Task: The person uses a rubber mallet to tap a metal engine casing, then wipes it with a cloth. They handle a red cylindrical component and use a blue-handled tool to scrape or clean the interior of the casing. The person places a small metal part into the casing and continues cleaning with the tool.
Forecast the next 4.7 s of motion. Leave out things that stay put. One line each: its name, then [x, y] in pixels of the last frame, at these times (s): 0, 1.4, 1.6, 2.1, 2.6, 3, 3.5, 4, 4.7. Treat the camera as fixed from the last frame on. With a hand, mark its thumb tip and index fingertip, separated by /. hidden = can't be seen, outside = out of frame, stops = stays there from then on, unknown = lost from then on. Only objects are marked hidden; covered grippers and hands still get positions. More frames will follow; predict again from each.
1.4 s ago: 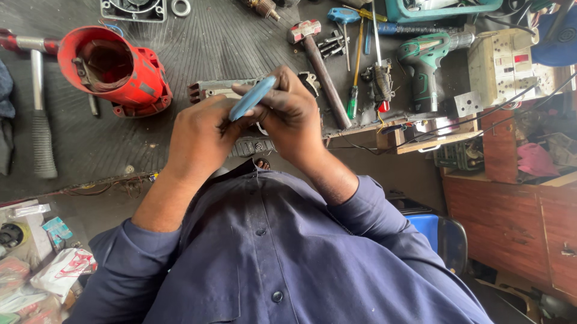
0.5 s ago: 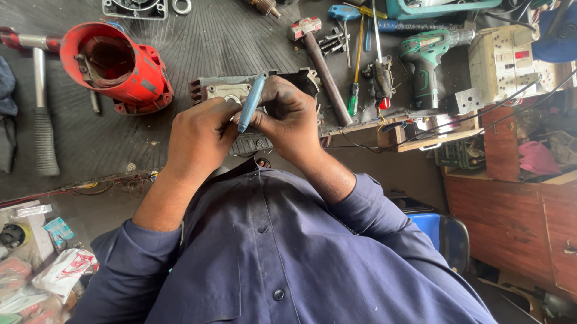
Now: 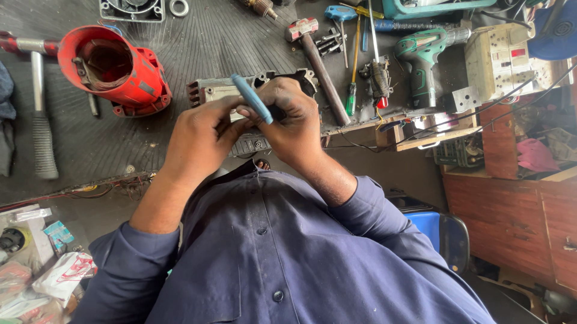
blue T-handle hex key: [252, 100] [250, 105] [255, 100] [256, 109] [254, 100] [256, 101] [250, 100] [251, 88] [313, 65]
left hand: [249, 124]/[244, 105] [254, 114]/[241, 106] [253, 119]/[245, 109] [252, 117]/[244, 104] [254, 116]/[237, 110] [251, 116]/[249, 101] [251, 119]/[233, 116] [257, 115]/[244, 98] [239, 92]/[225, 99]
right hand: [243, 112]/[254, 108] [240, 114]/[249, 105] [249, 108]/[246, 102] [245, 110]/[247, 103] [240, 113]/[253, 101] [241, 115]/[241, 96] [244, 110]/[237, 101] [251, 103]/[248, 97] [301, 76]/[304, 63]

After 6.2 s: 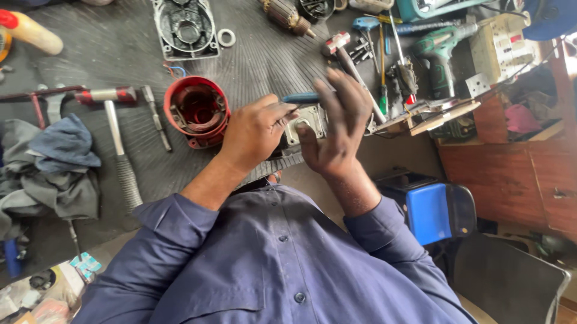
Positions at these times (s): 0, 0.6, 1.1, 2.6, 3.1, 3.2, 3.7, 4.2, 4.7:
blue T-handle hex key: [300, 100] [296, 104] [296, 109] [310, 113] [308, 102] [303, 103] [307, 101] [306, 105] [300, 108]
left hand: [293, 117]/[294, 108] [302, 169]/[275, 111] [300, 170]/[272, 119] [290, 136]/[290, 121] [296, 126]/[288, 116] [296, 128]/[288, 115] [293, 124]/[288, 115] [295, 130]/[292, 110] [295, 127]/[285, 119]
right hand: [298, 110]/[318, 90] [277, 91]/[295, 97] [284, 95]/[296, 108] [302, 115]/[301, 103] [290, 111]/[296, 104] [292, 113]/[293, 103] [289, 116]/[293, 106] [296, 115]/[293, 112] [288, 118]/[295, 111]

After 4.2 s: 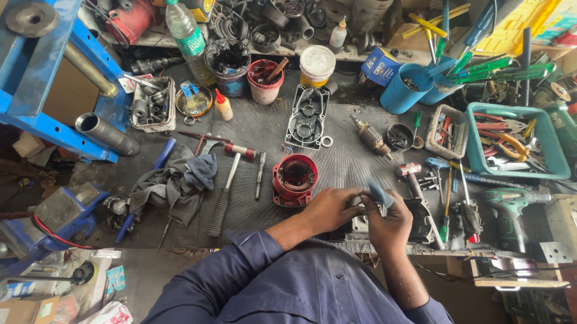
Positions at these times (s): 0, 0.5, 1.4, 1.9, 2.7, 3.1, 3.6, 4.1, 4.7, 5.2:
blue T-handle hex key: [377, 195] [371, 196] [374, 192] [374, 193] [370, 193] [371, 195] [371, 190] [371, 187] [388, 191] [381, 199]
left hand: [363, 211]/[364, 196] [363, 208]/[357, 200] [364, 209]/[361, 195] [361, 208]/[358, 196] [365, 205]/[359, 200] [364, 206]/[361, 201] [365, 211]/[358, 205] [363, 211]/[357, 205] [377, 210]/[362, 202] [362, 212]/[363, 200]
right hand: [367, 200]/[366, 197] [360, 200]/[367, 196] [365, 197]/[367, 192] [361, 196]/[367, 192] [362, 200]/[374, 196] [367, 203]/[372, 192] [373, 206]/[375, 196] [373, 203]/[372, 192] [383, 199]/[382, 189] [372, 205]/[367, 196]

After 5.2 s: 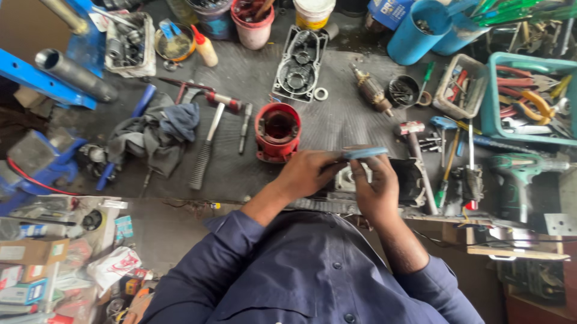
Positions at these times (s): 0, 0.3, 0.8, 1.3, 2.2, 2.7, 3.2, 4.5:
blue T-handle hex key: [363, 155] [372, 155] [371, 172] [379, 160] [359, 140] [330, 136] [326, 141] [326, 141]
left hand: [342, 168]/[345, 156] [351, 162]/[340, 153] [345, 166]/[340, 158] [346, 167]/[351, 152] [213, 135]/[213, 158] [205, 151]/[209, 153] [166, 109]/[172, 104] [248, 100]/[250, 103]
right hand: [353, 162]/[348, 151] [349, 158]/[355, 151] [343, 161]/[350, 150] [362, 156]/[358, 143] [356, 153]/[360, 147] [331, 140]/[333, 133] [321, 159]/[326, 149] [318, 159]/[329, 152]

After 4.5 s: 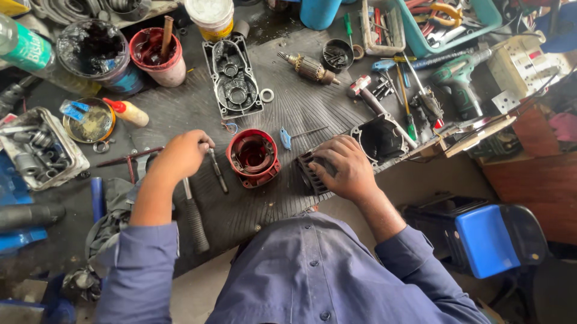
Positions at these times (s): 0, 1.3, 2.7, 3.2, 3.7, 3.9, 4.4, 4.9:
left hand: [207, 142]/[210, 143] [220, 113]/[219, 101] [241, 93]/[246, 95] [280, 73]/[282, 69] [259, 74]/[255, 64] [242, 101]/[233, 96] [241, 94]/[228, 89] [232, 92]/[224, 90]
right hand: [311, 167]/[316, 155] [312, 168]/[320, 154] [350, 73]/[348, 62] unknown

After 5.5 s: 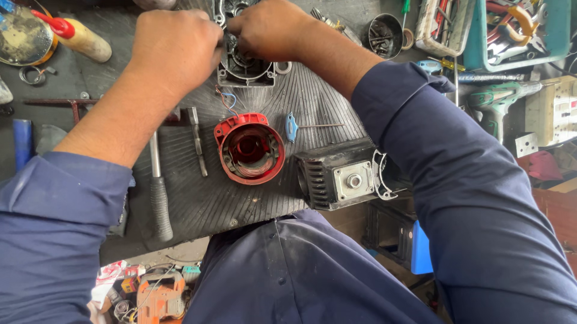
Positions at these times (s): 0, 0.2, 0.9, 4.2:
left hand: [219, 52]/[208, 46] [219, 58]/[210, 51] [241, 49]/[245, 45] unknown
right hand: [238, 56]/[244, 46] [241, 56]/[245, 45] [290, 55]/[292, 43] [482, 100]/[488, 83]

